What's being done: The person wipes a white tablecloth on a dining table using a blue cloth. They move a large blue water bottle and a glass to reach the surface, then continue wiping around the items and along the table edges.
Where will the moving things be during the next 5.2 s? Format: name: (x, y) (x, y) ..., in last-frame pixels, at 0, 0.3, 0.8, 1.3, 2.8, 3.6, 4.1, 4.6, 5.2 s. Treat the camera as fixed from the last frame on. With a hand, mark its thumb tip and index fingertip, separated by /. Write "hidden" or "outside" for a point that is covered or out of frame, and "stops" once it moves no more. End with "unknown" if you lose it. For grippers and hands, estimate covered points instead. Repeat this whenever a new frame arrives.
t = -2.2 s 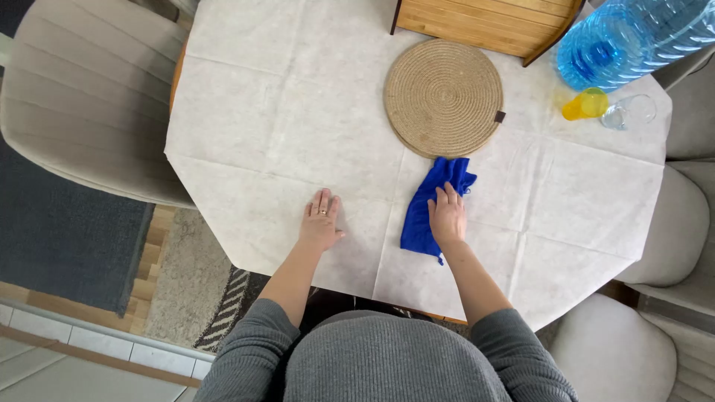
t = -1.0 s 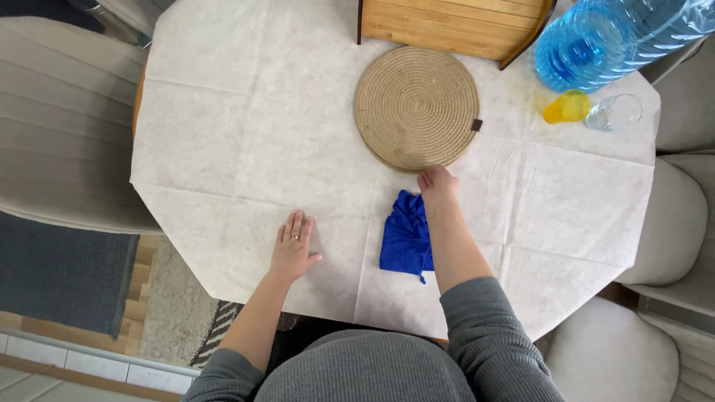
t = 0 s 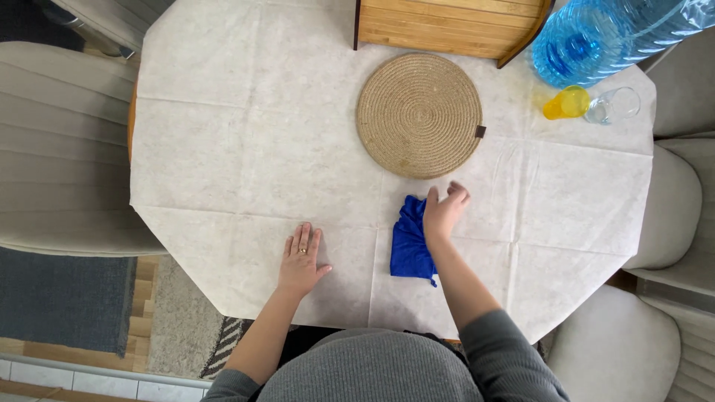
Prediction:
blue cloth: (413, 239) (417, 237) (381, 228) (351, 182) (291, 130) (298, 149) (293, 143) (296, 146) (291, 142)
left hand: (330, 269)/(318, 231) (330, 269)/(318, 231) (330, 268)/(317, 230) (281, 227)/(278, 210) (225, 155)/(199, 136) stops
right hand: (434, 191)/(453, 185) (404, 233)/(406, 212) (364, 226)/(358, 206) (310, 162)/(315, 142) (259, 120)/(246, 107) (273, 120)/(261, 106) (275, 112)/(262, 96) (277, 124)/(264, 106) (272, 114)/(260, 95)

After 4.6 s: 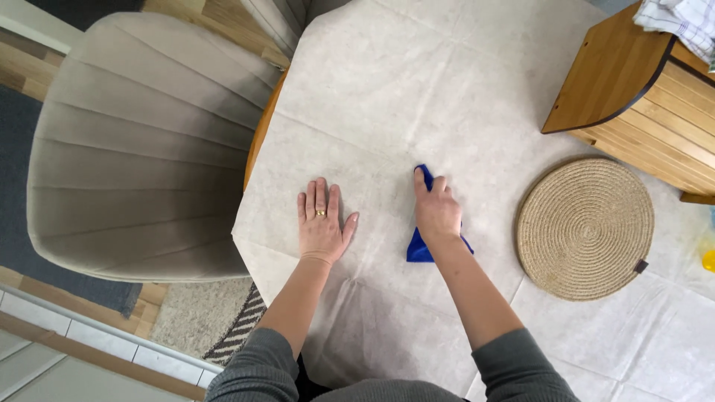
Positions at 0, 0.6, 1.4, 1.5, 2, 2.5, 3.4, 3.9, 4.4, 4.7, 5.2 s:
blue cloth: (432, 220) (426, 212) (485, 175) (494, 159) (520, 93) (455, 38) (382, 82) (521, 84) (398, 160) (362, 205) (405, 189)
right hand: (429, 198)/(420, 172) (425, 183)/(418, 156) (513, 123)/(509, 108) (523, 108)/(522, 94) (557, 37)/(558, 15) outside (363, 43)/(352, 25) (546, 39)/(548, 20) (391, 122)/(383, 103) (337, 186)/(329, 162) (395, 145)/(396, 119)

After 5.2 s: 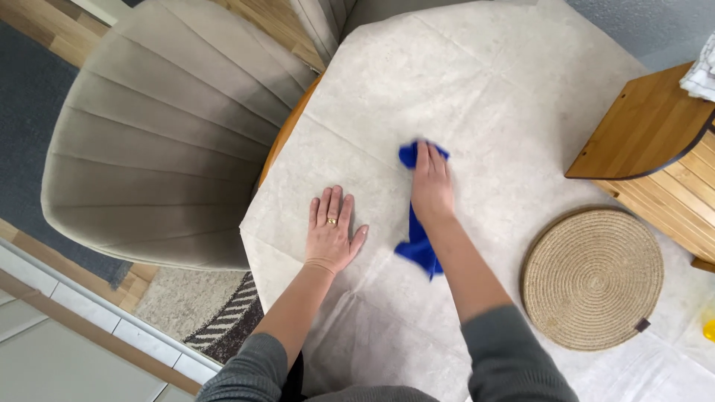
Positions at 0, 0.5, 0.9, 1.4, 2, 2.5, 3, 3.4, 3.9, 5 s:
blue cloth: (421, 212) (426, 201) (426, 199) (425, 199) (424, 218) (421, 234) (468, 155) (448, 175) (433, 263) (311, 255)
left hand: (368, 229)/(351, 196) (369, 230)/(351, 195) (369, 231)/(352, 195) (369, 230)/(351, 196) (370, 231)/(351, 196) (369, 230)/(351, 195) (368, 229)/(350, 194) (368, 230)/(351, 195) (352, 222)/(341, 195) (265, 241)/(251, 230)
right hand: (419, 167)/(424, 142) (430, 162)/(427, 132) (430, 158)/(425, 129) (428, 163)/(424, 133) (431, 187)/(427, 158) (413, 216)/(421, 191) (486, 113)/(493, 93) (442, 150)/(452, 127) (434, 238)/(436, 219) (273, 266)/(273, 266)

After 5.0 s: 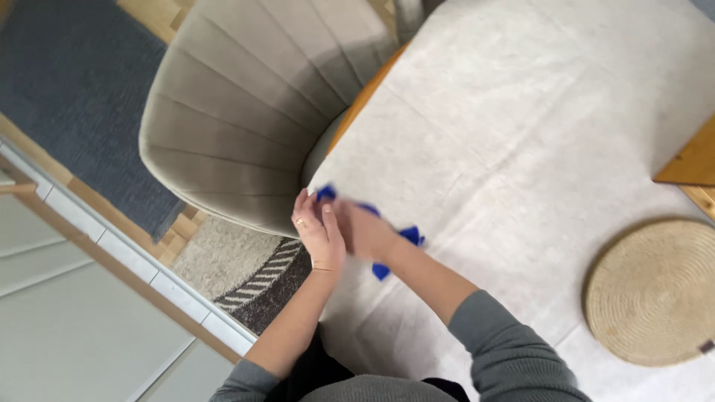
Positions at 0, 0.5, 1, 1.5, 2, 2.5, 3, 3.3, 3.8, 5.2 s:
blue cloth: (369, 229) (555, 220) (425, 259) (541, 380) (471, 346) (364, 332) (457, 302) (389, 256) (411, 343) (407, 318)
left hand: (328, 209)/(316, 196) (385, 222)/(368, 200) (389, 227)/(371, 204) (390, 228)/(375, 205) (375, 234)/(366, 207) (353, 236)/(363, 214) (263, 246)/(289, 229) (259, 252)/(286, 237) (333, 277)/(337, 245) (352, 318)/(339, 248)
right hand: (331, 235)/(331, 234) (550, 194)/(570, 170) (417, 250)/(419, 229) (543, 359)/(571, 349) (476, 324)/(506, 327) (355, 326)/(349, 304) (449, 264)/(458, 247) (353, 229)/(341, 211) (382, 355)/(386, 333) (387, 315)/(382, 288)

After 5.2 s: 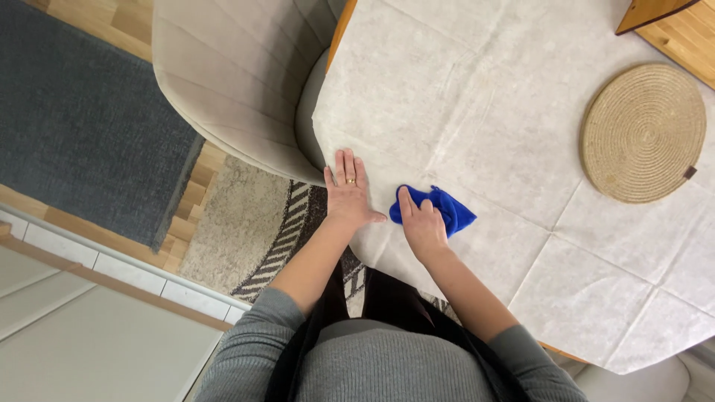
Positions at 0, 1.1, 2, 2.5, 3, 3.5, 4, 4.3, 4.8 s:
blue cloth: (433, 210) (431, 208) (413, 186) (412, 188) (371, 136) (400, 190) (460, 271) (523, 292) (458, 242)
left hand: (386, 220)/(358, 160) (386, 220)/(358, 159) (385, 219)/(358, 160) (385, 220)/(359, 160) (369, 208)/(352, 164) (362, 179)/(349, 154) (400, 212)/(372, 154) (397, 210)/(372, 152) (437, 181)/(420, 155)
right hand: (414, 216)/(404, 190) (405, 209)/(394, 182) (387, 179)/(375, 147) (395, 182)/(382, 155) (361, 104)/(353, 84) (361, 207)/(349, 195) (441, 289)/(431, 270) (505, 301)/(501, 279) (420, 212)/(421, 201)

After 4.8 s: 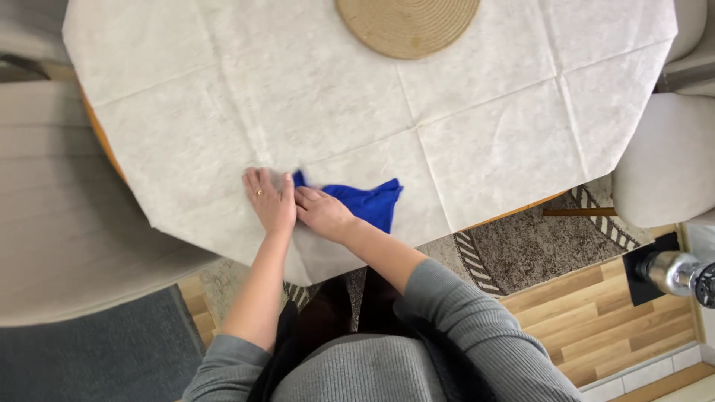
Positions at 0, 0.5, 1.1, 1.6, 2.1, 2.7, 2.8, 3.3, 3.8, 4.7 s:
blue cloth: (353, 204) (416, 155) (456, 122) (347, 194) (441, 146) (455, 147) (453, 140) (455, 140) (445, 128) (489, 118)
left hand: (289, 177)/(261, 170) (295, 177)/(263, 167) (302, 174)/(263, 165) (294, 179)/(263, 168) (299, 181)/(263, 168) stops
right hand: (299, 212)/(290, 205) (423, 137)/(413, 114) (440, 111)/(451, 82) (310, 219)/(300, 202) (412, 150)/(398, 137) (425, 144)/(415, 123) (424, 133)/(415, 114) (427, 137)/(416, 119) (418, 109)/(404, 91) (494, 97)/(498, 74)

